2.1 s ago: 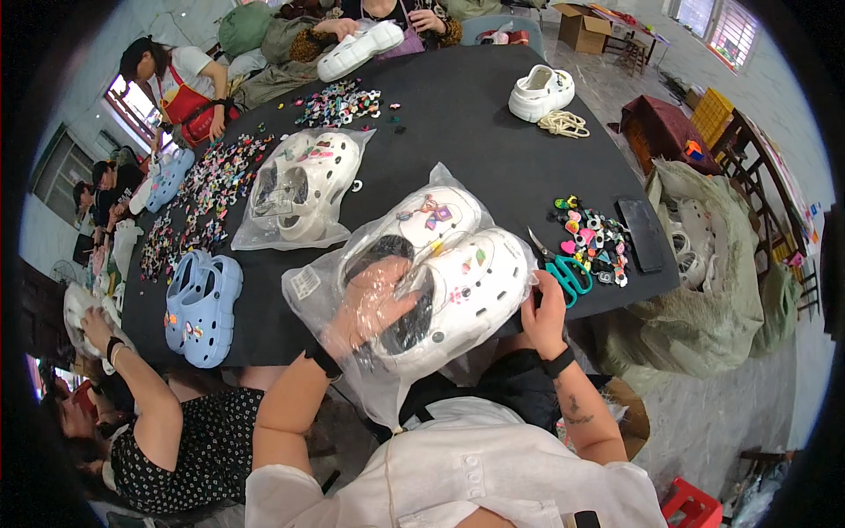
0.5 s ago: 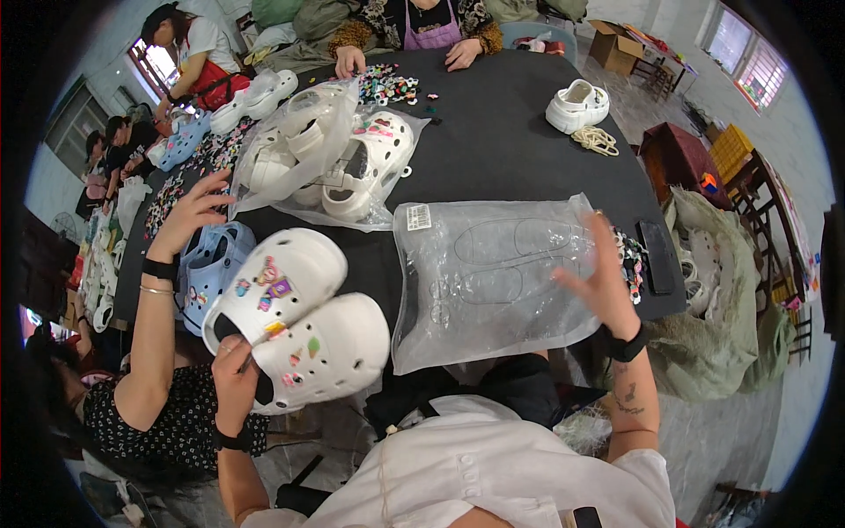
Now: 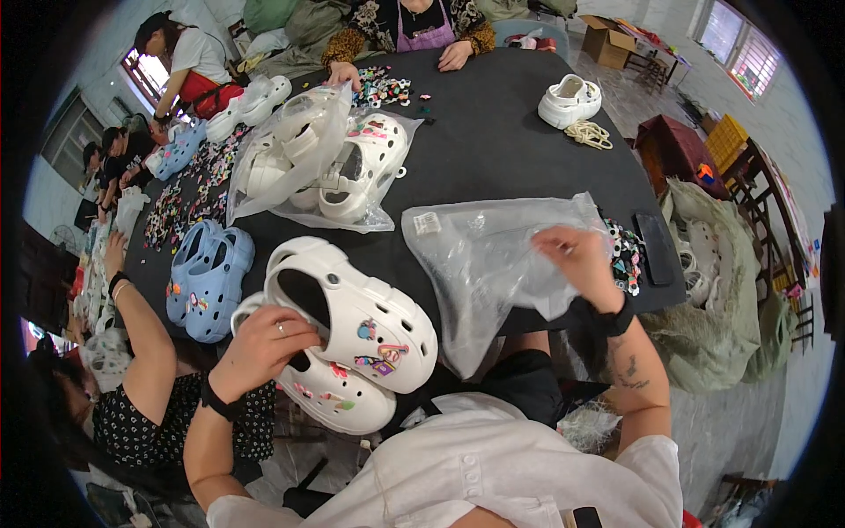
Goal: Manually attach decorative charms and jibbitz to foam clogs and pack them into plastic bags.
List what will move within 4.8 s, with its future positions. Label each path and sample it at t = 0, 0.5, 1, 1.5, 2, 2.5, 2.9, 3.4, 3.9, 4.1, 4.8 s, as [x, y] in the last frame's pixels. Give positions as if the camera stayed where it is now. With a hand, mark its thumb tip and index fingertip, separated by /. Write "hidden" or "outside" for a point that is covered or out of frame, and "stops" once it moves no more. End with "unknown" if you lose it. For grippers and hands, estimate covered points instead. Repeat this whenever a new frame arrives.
white clog with yellow butterfly charm: [354, 312] [460, 277] [474, 274] [478, 270] [488, 270] [487, 269] [485, 269] [487, 268] [486, 267] [487, 263] [492, 264]
white clog with pink and green charms: [323, 387] [386, 293] [390, 281] [410, 279] [421, 280] [419, 283] [416, 283] [412, 275] [412, 275] [412, 271] [415, 282]
clear plastic bag: [502, 264] [566, 154] [558, 203] [558, 203] [558, 203] [558, 203] [558, 203] [558, 203] [558, 203] [558, 203] [560, 112]
purple bottle-shaped charm: [383, 368] [460, 336] [481, 305] [489, 301] [503, 304] [501, 305] [501, 301] [500, 302] [499, 304] [499, 301] hidden
red and white cartoon charm: [392, 352] [480, 330] [498, 300] [507, 296] [519, 300] [518, 300] [516, 300] hidden hidden hidden hidden
left hand: [296, 351]/[313, 341] [397, 273]/[420, 275] [391, 250]/[414, 229] [415, 318]/[378, 264] [403, 312]/[389, 266] [384, 307]/[384, 272] [396, 308]/[384, 276] [477, 354]/[490, 331] [471, 355]/[485, 340] [466, 357]/[484, 342] [515, 160]/[496, 128]
right hand: [543, 253]/[537, 244] [611, 175]/[616, 156] [524, 264]/[540, 222] [482, 342]/[516, 261] [485, 319]/[531, 282] [491, 322]/[530, 303] [491, 313]/[520, 294] [499, 306]/[515, 306] [483, 328]/[513, 306] [477, 324]/[512, 301] [485, 316]/[503, 317]

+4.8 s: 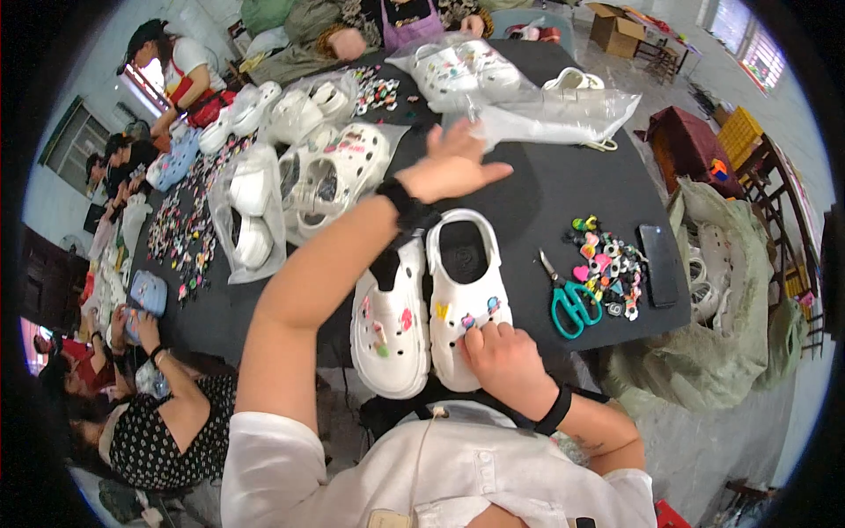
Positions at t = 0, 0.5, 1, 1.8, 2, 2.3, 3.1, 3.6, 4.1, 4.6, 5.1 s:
white clog with yellow butterfly charm: [467, 297] [474, 325] [473, 343] [482, 337] [483, 338] [483, 341] [481, 326] [480, 316] [475, 303] stops
white clog with pink and green charms: [389, 314] [407, 357] [399, 351] [378, 349] [373, 349] [372, 350] [366, 352] [362, 352] [400, 337] [394, 338] [393, 338]
clear plastic bag: [548, 119] [392, 205] [414, 236] [419, 244] [420, 246] [419, 245] [419, 242] [418, 240] [368, 252] [375, 251] [362, 258]
left hand: [498, 176]/[478, 139] [449, 373]/[402, 287] [424, 383]/[378, 317] unknown
right hand: [463, 347]/[480, 349] [468, 346]/[483, 344] [478, 342]/[489, 342] [475, 352]/[500, 336] [482, 341]/[498, 332] [484, 343]/[491, 345] [509, 316]/[516, 326] [537, 334]/[521, 343] [607, 287]/[618, 281] [472, 355]/[510, 330] [481, 332]/[497, 330]

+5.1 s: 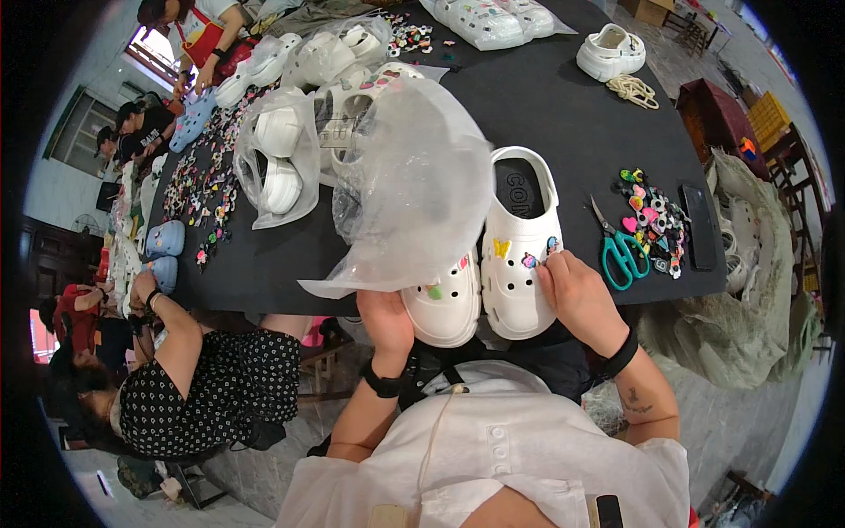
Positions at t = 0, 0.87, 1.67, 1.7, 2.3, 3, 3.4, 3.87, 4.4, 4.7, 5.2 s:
white clog with yellow butterfly charm: [520, 244] [524, 272] [524, 292] [522, 292] [506, 237] stops
white clog with pink and green charms: [442, 277] [425, 271] [437, 279] [433, 277] [435, 247] stops
clear plastic bag: [409, 191] [495, 192] [473, 192] [470, 193] [437, 189] [646, 288] [647, 256] [573, 270] [568, 285] [595, 257] [570, 255]
left hand: [376, 284]/[374, 255] [520, 319]/[458, 229] [532, 315]/[457, 225] [532, 315]/[457, 224] [455, 308]/[405, 223] [543, 433]/[588, 371] [518, 440]/[569, 362] [473, 306]/[447, 284] [550, 320]/[563, 288] [551, 336]/[562, 276] [582, 318]/[557, 239]
right hand: [536, 274]/[552, 273] [554, 276]/[546, 264] [591, 250]/[581, 265] [594, 247]/[585, 262] [671, 209]/[677, 211] [583, 222]/[602, 161] [612, 288]/[644, 212] [584, 352]/[625, 252] [522, 346]/[550, 256] [517, 323]/[544, 254] [532, 296]/[549, 255]

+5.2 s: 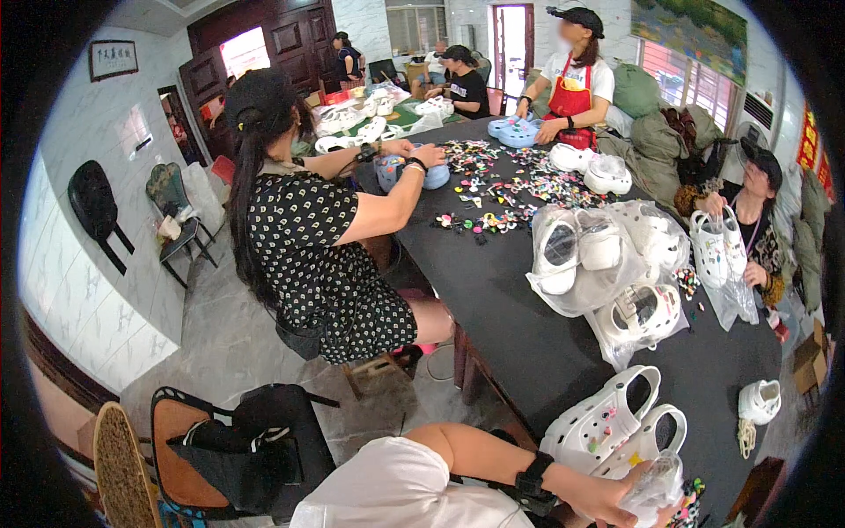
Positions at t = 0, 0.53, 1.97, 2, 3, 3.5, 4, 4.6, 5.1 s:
white clog with yellow butterfly charm: [647, 449] [647, 449] [647, 449] [647, 449] [647, 449] [635, 459] stops
white clog with pink and green charms: [601, 422] [601, 422] [601, 422] [601, 422] [601, 422] [609, 406] stops
clear plastic bag: [652, 488] [657, 460] [628, 509] [627, 508] [655, 490] [682, 432] [669, 428] [650, 443] [657, 439]
left hand: [631, 523]/[650, 476] [637, 463]/[654, 434] [617, 507]/[648, 490] [618, 504]/[649, 488] [621, 489]/[650, 462] [574, 503]/[621, 465] [577, 496]/[617, 463] [579, 497]/[611, 465] [580, 496]/[612, 468]
right hand: [612, 493]/[641, 479] [596, 512]/[654, 483] [619, 502]/[648, 490] [604, 509]/[643, 490] [630, 504]/[657, 492] [674, 440]/[693, 422] [647, 436]/[672, 424] [628, 453]/[647, 457] [604, 486]/[660, 442]

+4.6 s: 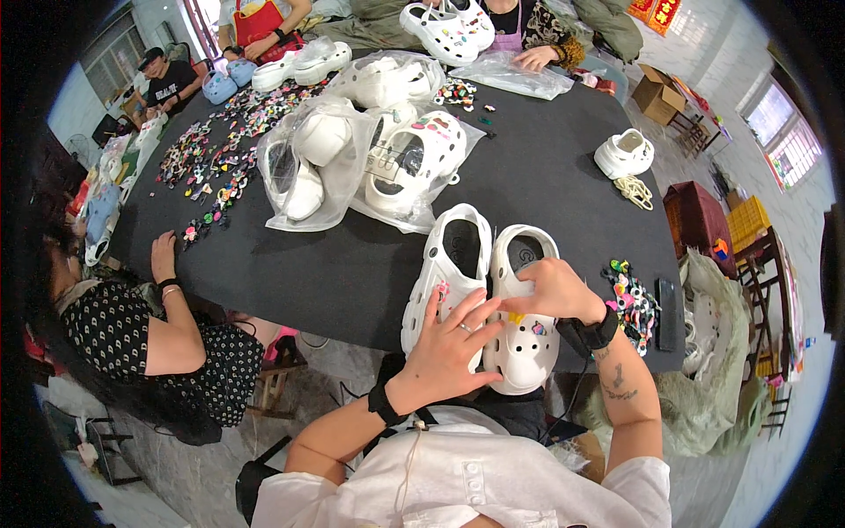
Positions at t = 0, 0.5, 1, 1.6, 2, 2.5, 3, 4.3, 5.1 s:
white clog with yellow butterfly charm: [523, 312] [521, 309] [522, 307] [518, 306] [519, 306] [522, 309] [521, 308] [407, 335] [224, 232]
white clog with pink and green charms: [448, 281] [445, 282] [447, 284] [455, 290] [453, 294] [452, 295] [455, 294] [330, 342] [188, 222]
left hand: [497, 378]/[500, 330] [498, 377]/[504, 333] [498, 376]/[502, 334] [479, 360]/[469, 309] [454, 346]/[424, 282] [452, 346]/[423, 283] [454, 355]/[420, 281] [360, 356]/[362, 329] [190, 238]/[197, 222]
right hand: [509, 305]/[536, 291] [514, 349]/[534, 275] [509, 339]/[525, 292] [504, 376]/[562, 289] [495, 387]/[561, 306] [515, 330]/[526, 264] [512, 360]/[554, 279] [498, 380]/[519, 338] [502, 367]/[515, 339]

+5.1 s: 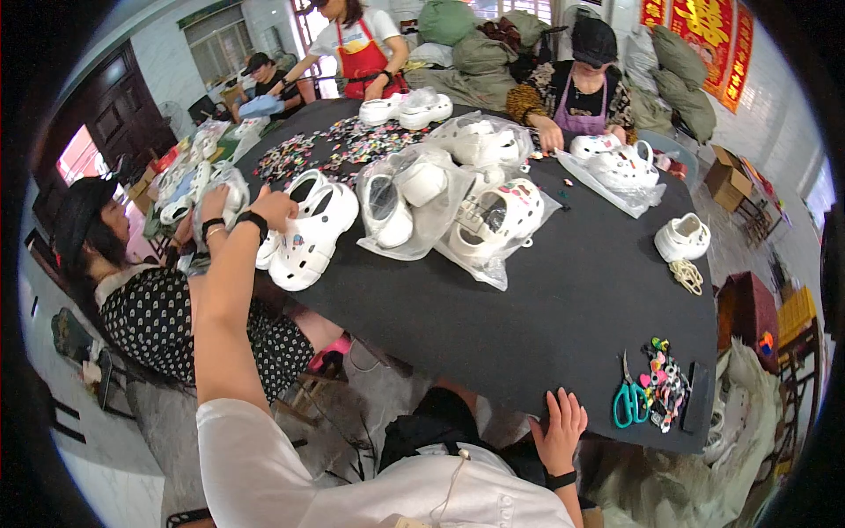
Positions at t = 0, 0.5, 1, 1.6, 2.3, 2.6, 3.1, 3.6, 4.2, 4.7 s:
bagged pair of white clogs: [496, 222] [498, 222] [513, 199] [540, 315] [539, 329] stops
left hand: [281, 232]/[291, 221] [441, 270]/[454, 261] [510, 213]/[505, 210] [522, 399]/[523, 387] [453, 398]/[458, 401] [448, 405]/[452, 404] [453, 407]/[448, 411] [436, 401]/[430, 401] [433, 398]/[424, 400] [469, 406]/[464, 394]
right hand: [533, 421]/[552, 396] [534, 422]/[550, 397] [530, 421]/[545, 394] [543, 430]/[568, 403] [613, 417]/[601, 421] [488, 434]/[486, 424] [451, 417]/[448, 412] [552, 418]/[547, 417] [626, 417]/[615, 426] [607, 425]/[593, 436]

